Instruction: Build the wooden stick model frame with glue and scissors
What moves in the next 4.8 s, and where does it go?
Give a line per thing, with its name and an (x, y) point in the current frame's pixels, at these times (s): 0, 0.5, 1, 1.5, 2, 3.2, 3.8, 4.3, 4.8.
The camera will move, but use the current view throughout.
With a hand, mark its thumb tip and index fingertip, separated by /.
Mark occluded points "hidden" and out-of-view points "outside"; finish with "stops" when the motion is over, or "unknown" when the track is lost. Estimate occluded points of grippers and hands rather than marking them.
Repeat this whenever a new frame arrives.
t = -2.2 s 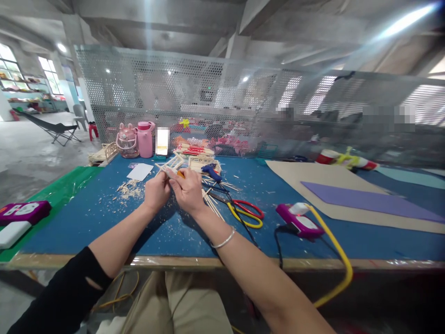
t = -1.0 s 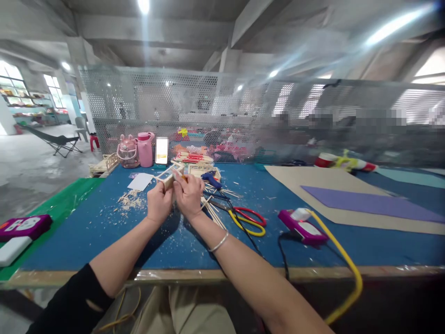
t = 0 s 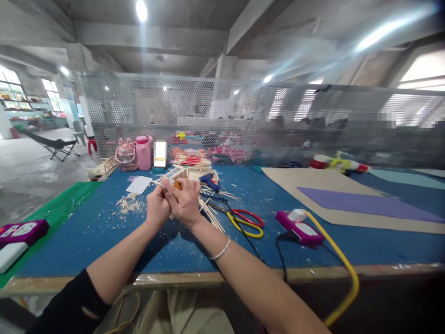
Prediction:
white and orange sandpaper sheet: (197, 173) (197, 173) (197, 173) (197, 173) (199, 176) (185, 182) (178, 191) (182, 186) (172, 194)
left hand: (171, 190)/(170, 196) (166, 188)/(165, 196) (166, 187)/(167, 190) (165, 187)/(167, 189) (162, 187)/(167, 179) (162, 188)/(166, 184) (166, 191)/(172, 184) stops
right hand: (170, 189)/(165, 177) (174, 187)/(169, 176) (174, 188)/(169, 177) (173, 190)/(168, 179) (198, 179)/(198, 175) (179, 192)/(168, 185) (183, 189)/(174, 184) (182, 191)/(169, 186) (175, 195)/(163, 194)

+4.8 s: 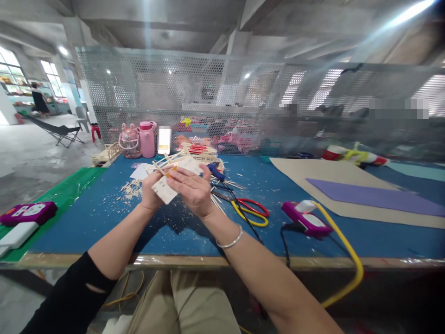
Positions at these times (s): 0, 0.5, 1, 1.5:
white and orange sandpaper sheet: (177, 180) (184, 175) (179, 178) (186, 174)
right hand: (179, 182)/(166, 181) (187, 177)/(175, 175) (182, 179)/(170, 178) (186, 178)/(175, 177)

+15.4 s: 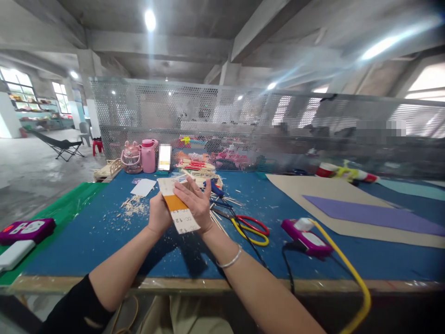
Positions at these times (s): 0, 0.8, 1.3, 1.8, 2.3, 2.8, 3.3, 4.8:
wooden stick model frame: (175, 187) (170, 188) (172, 188) (174, 191) (176, 199) (179, 202) (179, 204) (180, 205)
white and orange sandpaper sheet: (178, 204) (179, 202) (177, 204) (180, 197) (211, 183) (210, 184) (210, 185) hidden
left hand: (178, 197)/(178, 192) (174, 198)/(173, 199) (177, 196)/(175, 198) (176, 198)/(174, 199) (174, 188)/(172, 186) (171, 185)/(172, 188) (178, 188)/(173, 182) (185, 178)/(183, 183)
right hand: (181, 198)/(174, 188) (179, 197)/(172, 186) (179, 198)/(171, 187) (180, 194)/(177, 185) (200, 182)/(193, 190) (199, 184)/(190, 192) (199, 184)/(188, 194) unknown

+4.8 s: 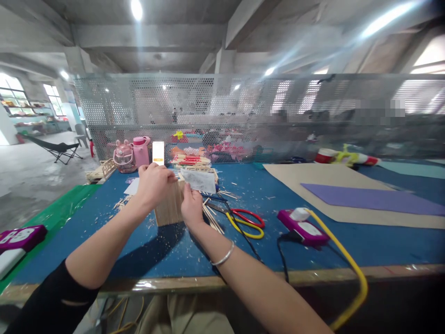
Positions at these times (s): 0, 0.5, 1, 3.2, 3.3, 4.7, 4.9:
wooden stick model frame: (170, 203) (172, 195) (155, 194) (165, 198) (166, 197) hidden (161, 183)
white and orange sandpaper sheet: hidden (206, 178) (212, 175) (210, 175) (212, 174) (168, 206) (171, 202)
left hand: (173, 175)/(173, 180) (155, 185)/(154, 190) (157, 173)/(157, 181) (136, 190)/(140, 177) (142, 192)/(142, 178) unknown

